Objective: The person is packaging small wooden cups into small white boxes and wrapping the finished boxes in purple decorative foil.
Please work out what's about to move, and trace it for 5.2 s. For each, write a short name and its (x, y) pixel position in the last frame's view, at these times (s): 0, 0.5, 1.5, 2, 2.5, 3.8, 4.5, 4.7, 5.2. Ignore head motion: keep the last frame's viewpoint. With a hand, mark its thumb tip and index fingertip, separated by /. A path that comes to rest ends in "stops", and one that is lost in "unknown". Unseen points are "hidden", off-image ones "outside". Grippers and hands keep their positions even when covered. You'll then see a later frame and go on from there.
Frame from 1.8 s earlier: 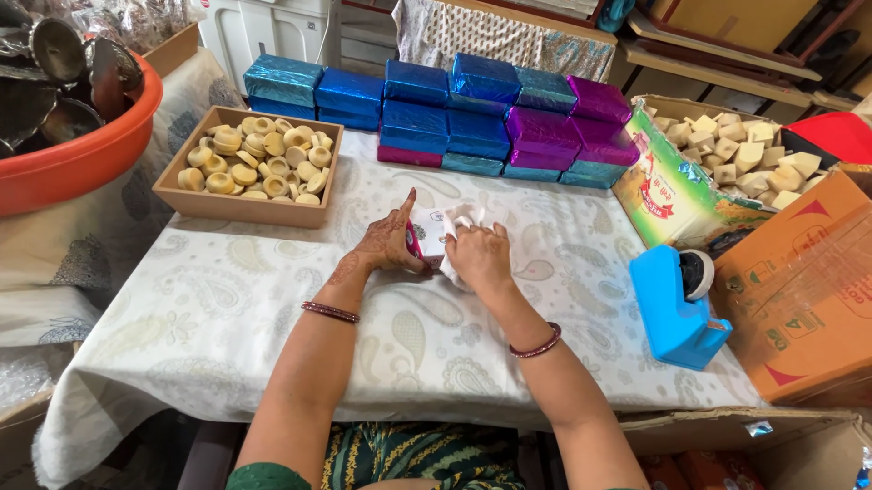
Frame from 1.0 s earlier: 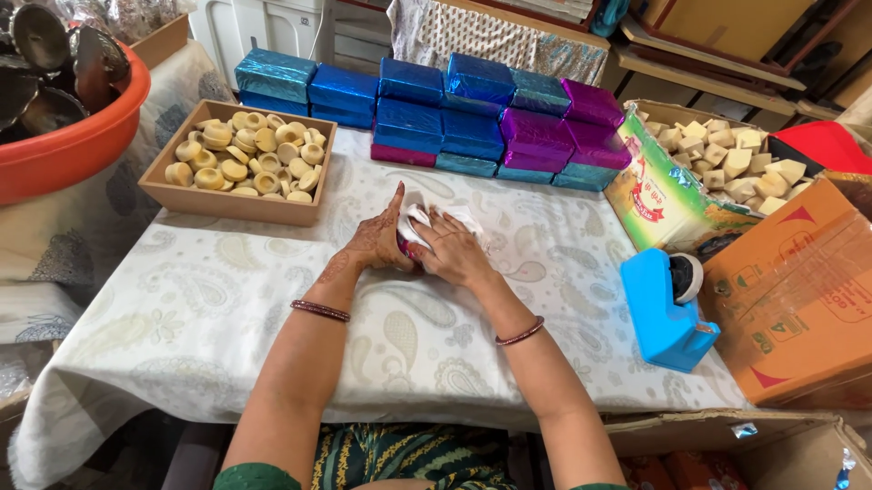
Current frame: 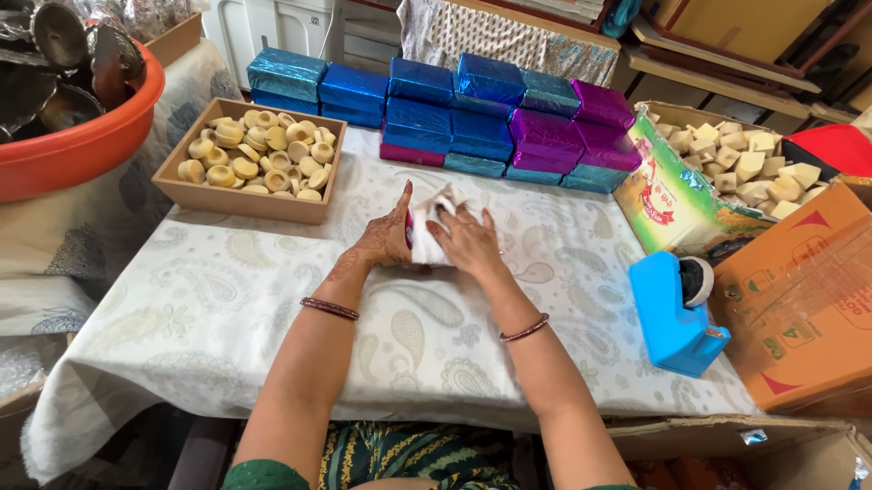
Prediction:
white wiping cloth: (433, 225) (432, 236) (434, 251) (427, 255) (457, 222) (422, 246) (450, 226) (446, 232) (438, 248)
left hand: (427, 271)/(403, 180) (410, 260)/(406, 180) (406, 251)/(409, 183) (417, 257)/(409, 183) (424, 273)/(404, 182) (414, 248)/(407, 182) (425, 272)/(413, 185) (426, 272)/(415, 188) (421, 272)/(418, 195)
right hand: (427, 224)/(437, 214) (414, 241)/(420, 214) (422, 246)/(446, 241) (424, 247)/(439, 250) (450, 230)/(463, 221) (422, 230)/(421, 228) (441, 223)/(462, 230) (444, 224)/(466, 237) (440, 230)/(458, 235)

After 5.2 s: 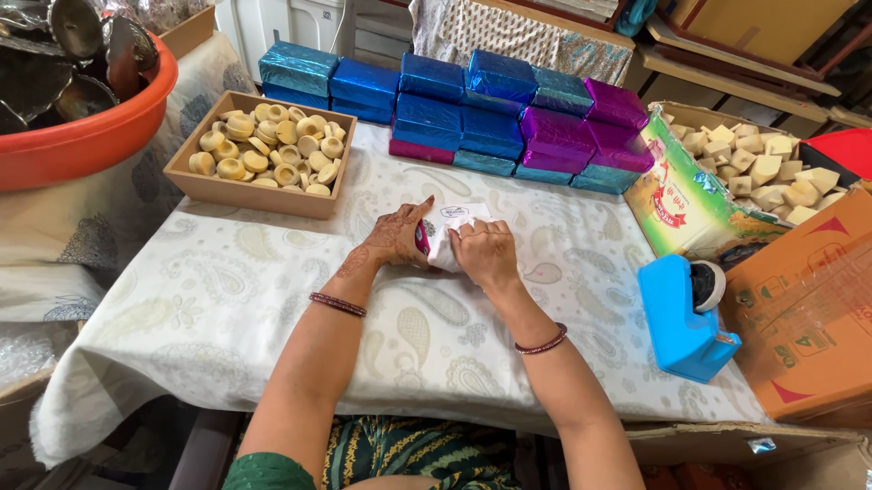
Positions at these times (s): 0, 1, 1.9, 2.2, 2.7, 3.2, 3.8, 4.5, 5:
white wiping cloth: (448, 249) (470, 230) (440, 251) (447, 212) (450, 242) (439, 219) (450, 206) (480, 225) (510, 203)
left hand: (430, 272)/(430, 195) (430, 267)/(415, 177) (434, 266)/(413, 177) (435, 268)/(413, 177) (418, 253)/(418, 186) (437, 270)/(414, 180) (438, 269)/(416, 177) (435, 270)/(426, 192) (434, 272)/(418, 185)
right hand: (450, 232)/(468, 237) (457, 226)/(472, 229) (432, 234)/(432, 240) (432, 216)/(444, 200) (463, 249)/(465, 255) (428, 220)/(447, 197) (450, 198)/(459, 194) (477, 239)/(484, 240) (526, 204)/(533, 181)

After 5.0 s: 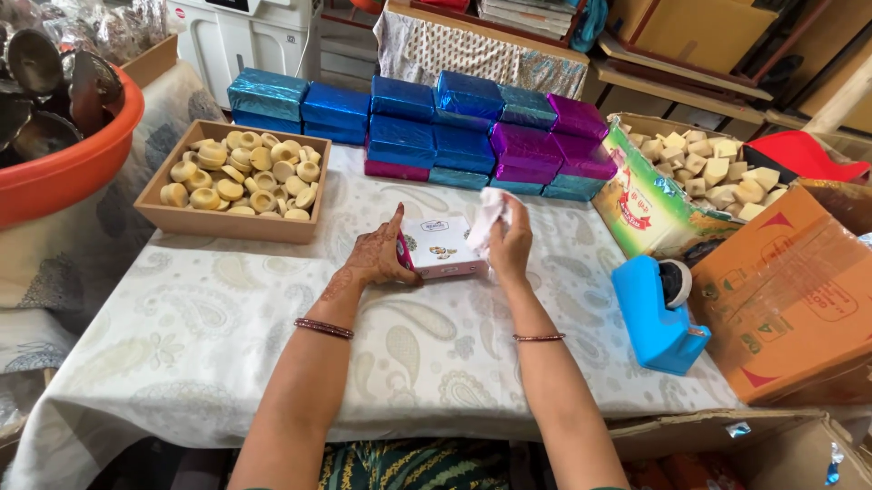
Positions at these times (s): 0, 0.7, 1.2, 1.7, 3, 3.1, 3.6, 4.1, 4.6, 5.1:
white wiping cloth: (486, 218) (430, 246) (462, 246) (424, 239) (423, 269) (415, 271) (429, 248) (426, 252) (451, 262) (425, 247)
left hand: (417, 289)/(395, 204) (415, 288)/(393, 202) (404, 281)/(380, 196) stops
right hand: (502, 218)/(507, 195) (440, 251)/(422, 238) (463, 235)/(450, 240) (404, 255)/(403, 233) (416, 254)/(418, 245) (411, 263)/(410, 250) (425, 244)/(417, 239) (425, 254)/(415, 249) (441, 242)/(441, 243) (418, 253)/(407, 240)

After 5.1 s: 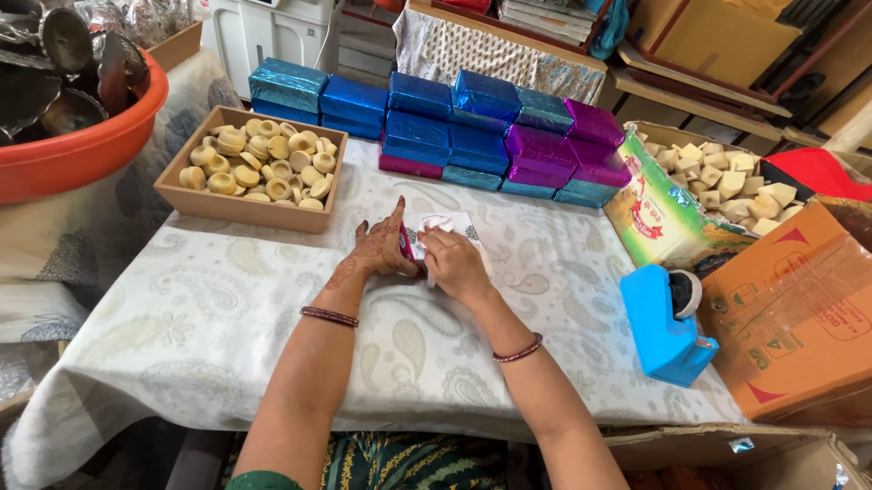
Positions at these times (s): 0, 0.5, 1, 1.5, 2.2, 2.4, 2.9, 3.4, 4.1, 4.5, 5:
white wiping cloth: (436, 244) (462, 259) (446, 251) (440, 256) (435, 280) (439, 267) (438, 253) (420, 271) (439, 259) (416, 267) (443, 258)
left hand: (415, 277)/(396, 198) (412, 280)/(406, 196) (412, 280)/(402, 194) (408, 278)/(404, 193) (423, 267)/(406, 201) (411, 255)/(403, 202) (412, 282)/(404, 203) (396, 266)/(406, 199) (417, 286)/(407, 200) (414, 270)/(408, 201) (418, 282)/(410, 201)
right hand: (429, 250)/(418, 236) (454, 235)/(462, 219) (422, 254)/(413, 232) (417, 240)/(412, 225) (423, 254)/(450, 268) (407, 267)/(410, 261) (412, 253)/(436, 221) (406, 267)/(404, 255) (437, 242)/(450, 249) (407, 256)/(410, 248) (441, 230)/(453, 222)

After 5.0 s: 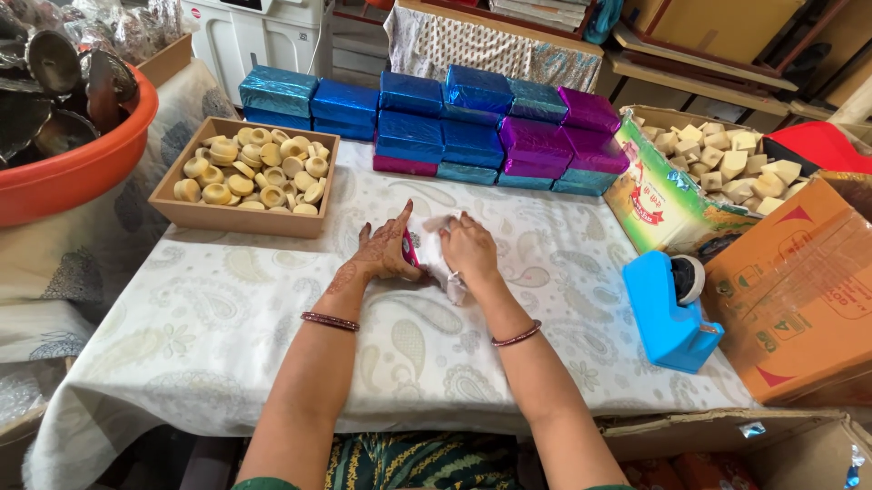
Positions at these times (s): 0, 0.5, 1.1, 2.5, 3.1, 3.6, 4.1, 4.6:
white wiping cloth: (443, 256) (458, 265) (429, 242) (419, 238) (416, 241) (454, 223) (443, 241) (440, 235)
right hand: (439, 228)/(451, 219) (461, 241)/(475, 245) (427, 245)/(434, 236) (419, 250)/(408, 231) (430, 239)/(408, 227) (462, 238)/(461, 231) (451, 246)/(449, 245) (446, 235)/(441, 229)

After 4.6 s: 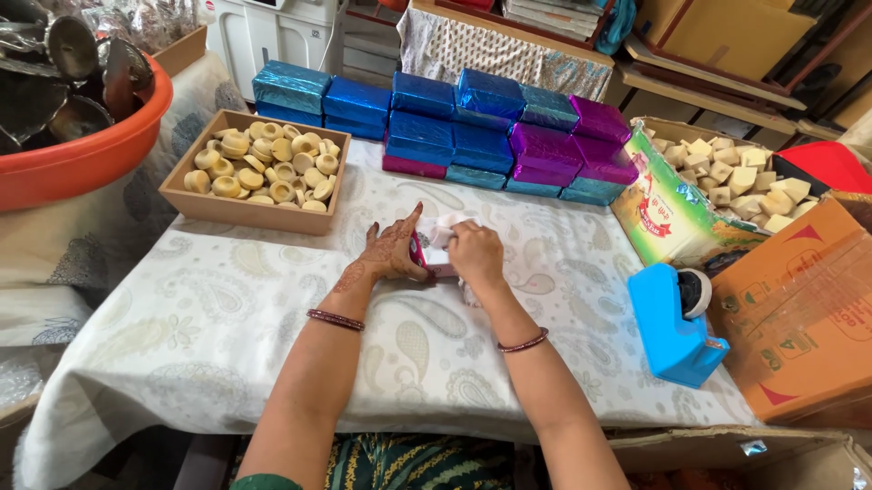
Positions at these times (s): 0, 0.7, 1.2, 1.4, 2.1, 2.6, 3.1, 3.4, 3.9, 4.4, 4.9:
white wiping cloth: (450, 238) (427, 247) (430, 244) (446, 233) (443, 260) (472, 235) (430, 249) (449, 268) (499, 227) (511, 241) (513, 252)
left hand: (429, 286)/(417, 202) (428, 284)/(411, 197) (429, 283)/(409, 196) (430, 283)/(408, 194) (428, 283)/(414, 199) (429, 286)/(409, 197) (428, 282)/(407, 196) (428, 286)/(405, 196) (430, 287)/(409, 197) (444, 268)/(426, 196) (448, 278)/(451, 239)
right hand: (455, 239)/(450, 232) (433, 252)/(420, 236) (435, 237)/(425, 230) (449, 232)/(444, 223) (452, 264)/(455, 263) (471, 217)/(466, 211) (431, 257)/(426, 240) (453, 260)/(440, 261) (503, 224)/(500, 222) (496, 233)/(511, 227) (500, 224)/(515, 216)

